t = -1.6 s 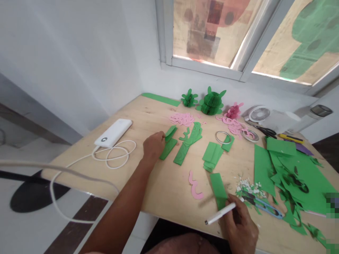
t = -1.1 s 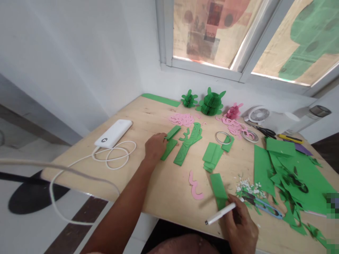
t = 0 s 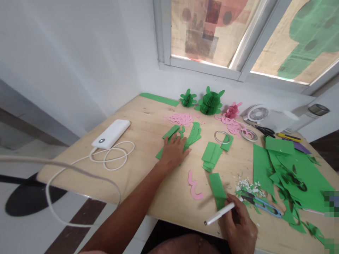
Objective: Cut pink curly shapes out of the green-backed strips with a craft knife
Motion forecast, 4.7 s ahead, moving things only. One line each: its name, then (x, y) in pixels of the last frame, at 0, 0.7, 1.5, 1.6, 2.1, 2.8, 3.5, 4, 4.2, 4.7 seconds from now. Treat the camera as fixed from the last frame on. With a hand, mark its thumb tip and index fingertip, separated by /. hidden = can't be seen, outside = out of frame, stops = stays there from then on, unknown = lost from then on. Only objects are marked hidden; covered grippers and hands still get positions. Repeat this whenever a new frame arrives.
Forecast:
green strip with traced outlines: hidden hidden hidden (179, 170) (180, 168) (180, 164) stops
left hand: (188, 149)/(186, 140) (188, 157)/(188, 152) (192, 158)/(192, 150) (195, 156)/(194, 148) (194, 152)/(193, 146) (190, 150)/(189, 145) (188, 145)/(188, 140) (185, 144)/(187, 138) (176, 153)/(180, 147) (176, 176)/(180, 169)

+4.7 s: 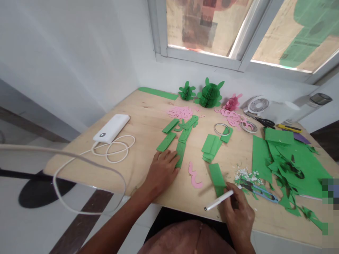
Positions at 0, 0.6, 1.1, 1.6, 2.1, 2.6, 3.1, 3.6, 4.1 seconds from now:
green strip with traced outlines: (180, 154) (178, 156) (179, 146) stops
left hand: (176, 167)/(180, 160) (173, 168)/(177, 164) (175, 159)/(179, 156) (183, 174)/(188, 169) (198, 186)/(201, 180) (196, 166)/(200, 162) (192, 177)/(197, 175) (194, 181)/(194, 183) (194, 182)/(195, 183)

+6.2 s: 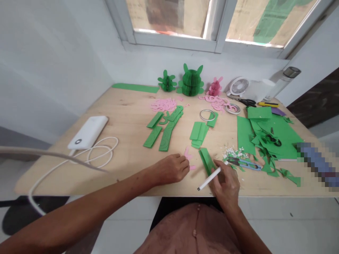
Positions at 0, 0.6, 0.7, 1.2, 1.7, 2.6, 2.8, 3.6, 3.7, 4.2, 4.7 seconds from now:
white pen: (210, 178) (207, 178) (207, 177) (207, 176) (207, 176) (207, 176) (207, 176) (211, 170) (218, 167) (229, 146) (222, 148)
folded green paper strip: (207, 162) (207, 161) (206, 161) (208, 160) (207, 158) (207, 158) (207, 158) (207, 159) (213, 156) (217, 133) (214, 134)
folded green paper strip: (196, 131) (196, 131) (196, 131) (197, 130) (196, 129) (194, 124) (194, 124) (197, 122) (199, 122) (209, 132) (222, 133)
left hand: (187, 169)/(183, 171) (189, 158)/(187, 159) (191, 150)/(190, 149) (202, 142)/(196, 133) (201, 140)/(195, 134) (187, 131)/(188, 132) (185, 129)/(186, 130) (190, 126)/(190, 127) (193, 127)/(192, 128) (212, 140)/(208, 136) (220, 147)/(222, 142)
right hand: (215, 171)/(215, 163) (212, 172)/(210, 164) (211, 172)/(209, 163) (211, 173)/(209, 164) (211, 173)/(209, 164) (212, 173)/(210, 163) (213, 172)/(211, 164) (220, 164)/(218, 159) (224, 160)/(224, 156) (230, 138)/(235, 137) (225, 143)/(229, 140)

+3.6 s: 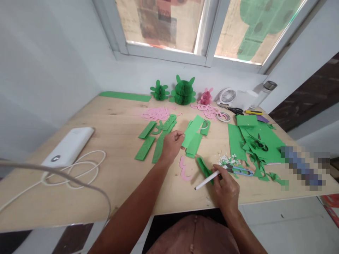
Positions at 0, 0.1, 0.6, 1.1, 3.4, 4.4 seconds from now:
white pen: (208, 180) (214, 176) (224, 154) (217, 157) (228, 113) (208, 161)
folded green paper strip: (204, 169) (210, 166) (213, 144) (211, 145) (227, 113) (229, 118)
folded green paper strip: (192, 132) (194, 132) (204, 142) (217, 142) hidden hidden
left hand: (185, 136)/(185, 137) (188, 137)/(187, 137) (208, 150)/(203, 146) (215, 156)/(217, 151) (201, 153)/(206, 146) (170, 151)/(174, 148)
right hand: (216, 173)/(214, 168) (219, 168)/(219, 164) (224, 147)/(228, 145) (220, 152)/(223, 148) (232, 112)/(232, 111) (199, 156)/(197, 150)

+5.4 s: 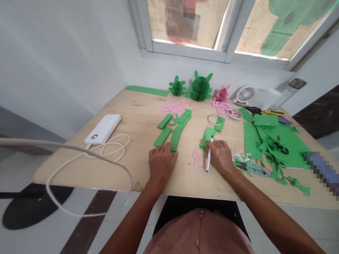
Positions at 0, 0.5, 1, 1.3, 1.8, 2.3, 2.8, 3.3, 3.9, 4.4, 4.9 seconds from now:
left hand: (174, 152)/(172, 146) (172, 149)/(171, 146) (170, 148)/(171, 149) (170, 149)/(171, 150) (174, 150)/(173, 151) (172, 151)/(174, 151) (172, 150)/(174, 149) (172, 150)/(174, 151) (173, 150)/(175, 151) (176, 152)/(178, 152) (176, 152)/(178, 151)

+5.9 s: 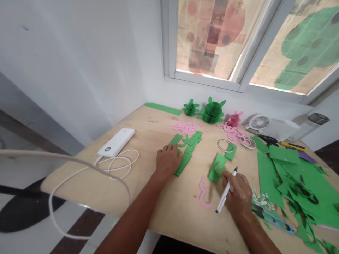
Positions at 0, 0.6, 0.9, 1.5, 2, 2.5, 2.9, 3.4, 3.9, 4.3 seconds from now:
left hand: (180, 153)/(178, 148) (176, 152)/(176, 148) (169, 146)/(170, 146) (165, 144)/(168, 140) (163, 144)/(166, 136) (161, 149)/(165, 133) (164, 147)/(167, 135) (168, 148)/(170, 141) (170, 150)/(171, 145) (172, 151)/(173, 146)

